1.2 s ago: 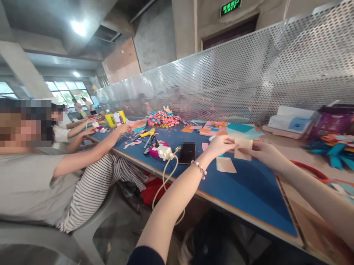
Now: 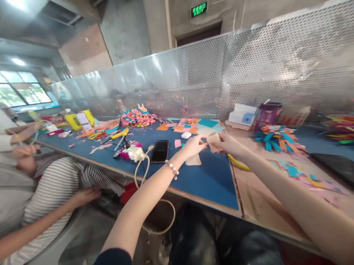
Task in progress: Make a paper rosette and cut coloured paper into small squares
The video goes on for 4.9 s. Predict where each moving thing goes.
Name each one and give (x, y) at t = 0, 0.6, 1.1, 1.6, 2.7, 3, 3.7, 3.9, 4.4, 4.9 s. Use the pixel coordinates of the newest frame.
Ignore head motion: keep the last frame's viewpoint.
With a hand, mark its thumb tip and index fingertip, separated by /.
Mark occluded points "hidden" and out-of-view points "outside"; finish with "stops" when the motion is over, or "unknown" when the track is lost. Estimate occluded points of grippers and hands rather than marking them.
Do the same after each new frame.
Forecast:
beige paper squares: (215, 143) (210, 153) (217, 170) (216, 170) (228, 153) (224, 152) (227, 162) (227, 156) stops
left hand: (208, 143)/(210, 139) (175, 170)/(176, 155) (175, 169)/(178, 159) (173, 165)/(179, 158) (224, 151)/(223, 151) (219, 149)/(215, 151) (221, 158)/(215, 158) (225, 158)/(218, 159) (226, 154)/(222, 158) (226, 153)/(223, 159)
right hand: (211, 143)/(209, 144) (210, 155)/(210, 144) (220, 176)/(213, 158) (225, 181)/(213, 161) (230, 152)/(228, 149) unknown

